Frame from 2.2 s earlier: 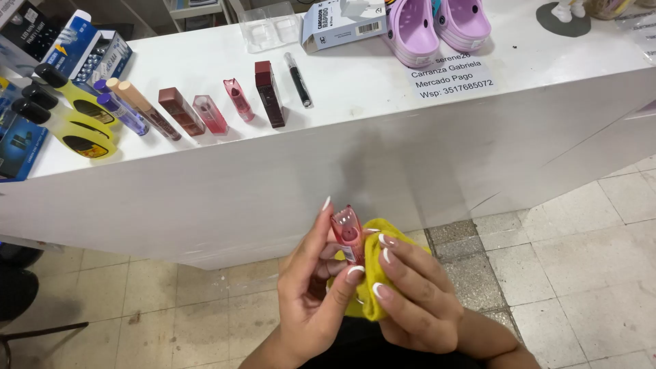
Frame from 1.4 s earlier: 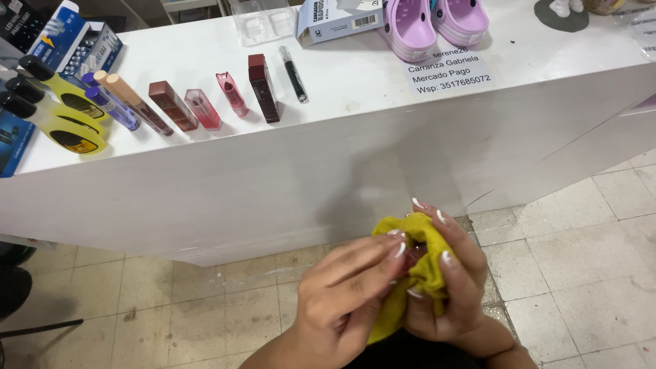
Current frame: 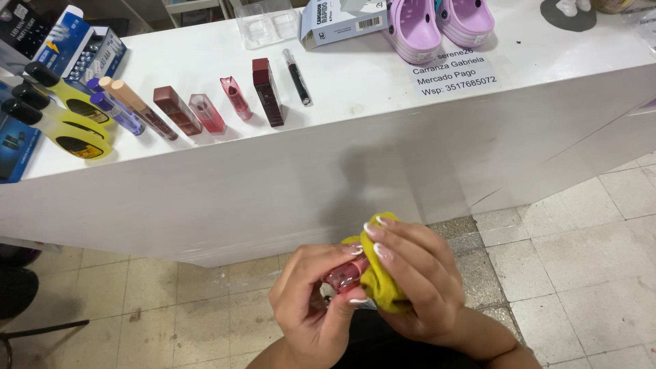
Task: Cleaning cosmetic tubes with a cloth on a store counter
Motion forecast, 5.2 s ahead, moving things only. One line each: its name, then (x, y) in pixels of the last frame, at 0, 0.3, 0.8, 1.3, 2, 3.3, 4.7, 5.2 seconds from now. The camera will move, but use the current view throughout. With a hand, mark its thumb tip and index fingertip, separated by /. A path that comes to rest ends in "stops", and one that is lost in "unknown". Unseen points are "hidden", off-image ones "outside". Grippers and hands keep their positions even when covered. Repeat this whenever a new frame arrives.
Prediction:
pink lipstick tube with clear cap: (351, 273) (355, 272) (347, 268) (358, 286) (343, 284) (357, 280) (368, 274) hidden
yellow cloth: (381, 269) (377, 284) (384, 284) (391, 309) (398, 245) (386, 309) (395, 307) (360, 297)
left hand: (355, 291)/(352, 255) (368, 281)/(355, 252) (354, 279)/(355, 231) (354, 294)/(368, 280) (359, 290)/(377, 272) (352, 293)/(384, 245) (353, 285)/(373, 230) (339, 264)/(353, 200)
right hand: (368, 283)/(383, 253) (358, 284)/(366, 234) (352, 285)/(357, 239) (361, 306)/(369, 269) (372, 288)/(375, 265) (359, 304)/(358, 255) (363, 300)/(378, 272) (377, 306)/(361, 247)

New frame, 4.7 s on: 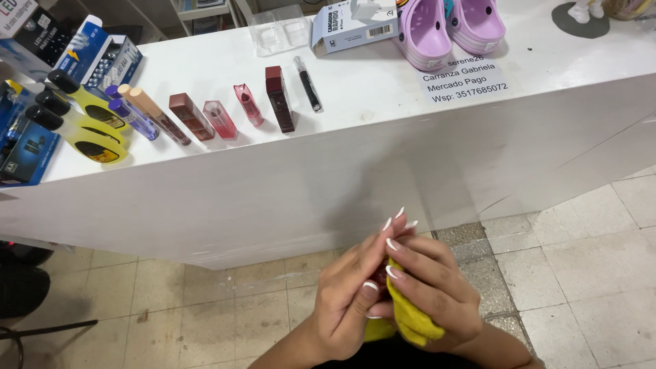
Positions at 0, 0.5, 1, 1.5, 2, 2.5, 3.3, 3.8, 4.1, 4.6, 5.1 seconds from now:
pink lipstick tube with clear cap: (381, 277) hidden hidden hidden hidden (411, 246) (405, 267) (369, 265) (355, 257) (369, 258) (357, 257)
yellow cloth: (408, 311) (374, 300) (427, 293) (411, 308) (386, 310) (412, 296) (412, 290) (387, 310) (387, 305) (395, 302) (394, 296)
left hand: (368, 287)/(388, 233) (354, 266)/(368, 203) (431, 323)/(433, 257) (423, 331)/(412, 243) (358, 296)/(366, 237) (402, 265)/(401, 218) (411, 330)/(414, 244) (366, 283)/(367, 216) (357, 269)/(350, 241) (361, 267)/(354, 234) (342, 256)/(345, 218)
right hand: (375, 303)/(392, 275) (390, 309)/(375, 250) (443, 246)/(444, 227) (404, 255)/(413, 264) (368, 288)/(366, 259) (429, 251)/(434, 230) (418, 250)/(421, 214) (381, 290)/(372, 250) (363, 284)/(370, 249) (411, 269)/(399, 244) (378, 298)/(383, 276)

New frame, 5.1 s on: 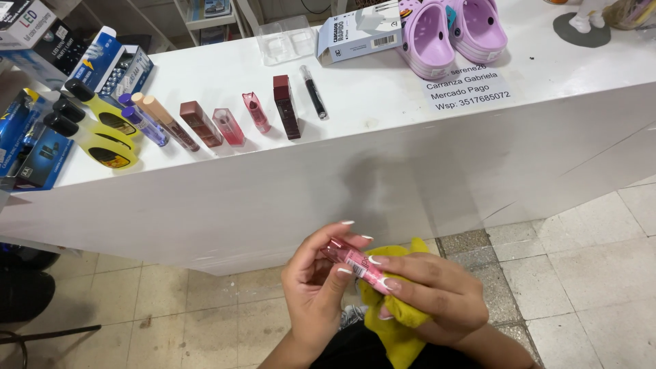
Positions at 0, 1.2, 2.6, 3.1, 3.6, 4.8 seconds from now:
pink lipstick tube with clear cap: (361, 266) (374, 278) (363, 271) (363, 259) (362, 260) (364, 288)
yellow cloth: (398, 305) (394, 321) (365, 318) (371, 288) (370, 278) (369, 325)
left hand: (345, 266)/(348, 228) (373, 292)/(379, 243) (352, 277)/(375, 261) (367, 264)/(376, 241) (369, 264)/(370, 247) (340, 277)/(358, 253)
right hand: (381, 308)/(387, 286) (397, 300)/(374, 262) (359, 294)/(366, 254) (360, 277)/(367, 254) (365, 254)/(368, 240) (399, 351)/(374, 306)

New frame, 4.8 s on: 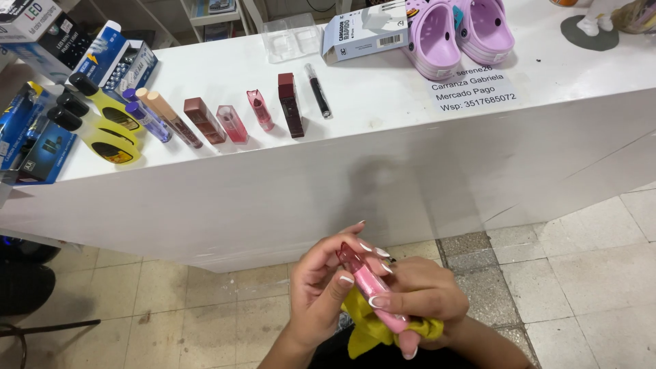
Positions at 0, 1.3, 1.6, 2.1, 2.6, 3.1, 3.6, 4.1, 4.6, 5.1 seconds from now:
pink lipstick tube with clear cap: (371, 286) (374, 300) (367, 291) (360, 268) (354, 266) (354, 256) (398, 288) (399, 294) (407, 297) (396, 288)
yellow cloth: (375, 324) (376, 290) (382, 310) (372, 300) (377, 302) (397, 274) (404, 292) (413, 309) (417, 313) (400, 304)
left hand: (348, 275)/(364, 251) (386, 301)/(378, 284) (374, 301)/(379, 277) (355, 274)/(359, 256) (337, 269)/(352, 254) (356, 270)/(359, 233) (391, 296)/(397, 267) (409, 309)/(417, 276) (402, 309)/(407, 282) (395, 299)/(398, 270)
right hand: (406, 350)/(380, 305) (378, 305)/(377, 250) (361, 306)/(365, 267) (358, 282)/(368, 248) (368, 281)/(371, 248) (415, 298)/(441, 263) (414, 313)/(418, 273) (441, 294)/(438, 275) (454, 312)/(491, 301) (421, 302)/(429, 259)

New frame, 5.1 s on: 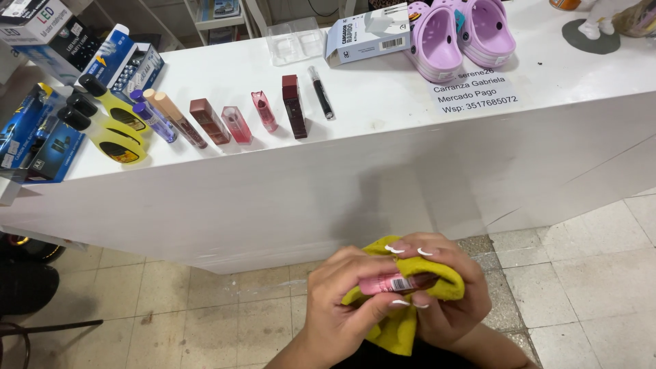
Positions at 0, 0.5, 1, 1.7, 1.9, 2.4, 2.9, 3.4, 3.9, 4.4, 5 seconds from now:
pink lipstick tube with clear cap: (398, 283) (432, 285) (441, 297) (406, 285) (378, 269) (420, 292) (398, 283) (324, 217) (278, 177) (265, 126) (267, 126)
yellow cloth: (402, 299) (420, 293) (432, 305) (413, 287) (391, 286) (423, 293) (415, 271) (362, 284) (301, 228) (273, 157) (273, 144)
left hand: (397, 293)/(399, 266) (406, 300)/(418, 283) (422, 315)/(427, 289) (401, 300)/(400, 273) (375, 291)/(377, 264) (411, 307)/(416, 283) (403, 301)/(397, 274) (324, 232)/(318, 209) (278, 187)/(264, 169) (251, 149)/(247, 126) (258, 147)/(252, 127)
right hand: (423, 297)/(431, 255) (443, 298)/(448, 248) (498, 313)/(444, 266) (425, 304)/(407, 257) (366, 304)/(387, 231) (460, 300)/(421, 266) (415, 292)/(413, 267) (340, 236)/(334, 212) (290, 191)/(285, 176) (269, 141)/(269, 128) (272, 142)/(277, 129)

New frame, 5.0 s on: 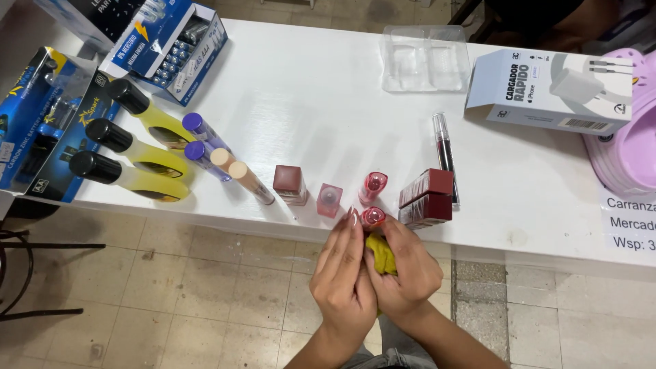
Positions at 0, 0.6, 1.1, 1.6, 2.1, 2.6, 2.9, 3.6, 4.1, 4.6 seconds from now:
yellow cloth: (380, 256) (382, 254) (385, 266) (511, 341) outside outside (618, 194) (579, 226) stops
left hand: (357, 252)/(357, 224) (359, 255)/(358, 226) (363, 268)/(362, 242) outside/(529, 358) outside outside outside outside/(651, 256) outside outside
right hand: (372, 240)/(385, 224) (371, 241)/(388, 229) (375, 250)/(385, 244) (532, 351)/(532, 337) outside outside (549, 245)/(578, 194) (575, 296)/outside outside outside

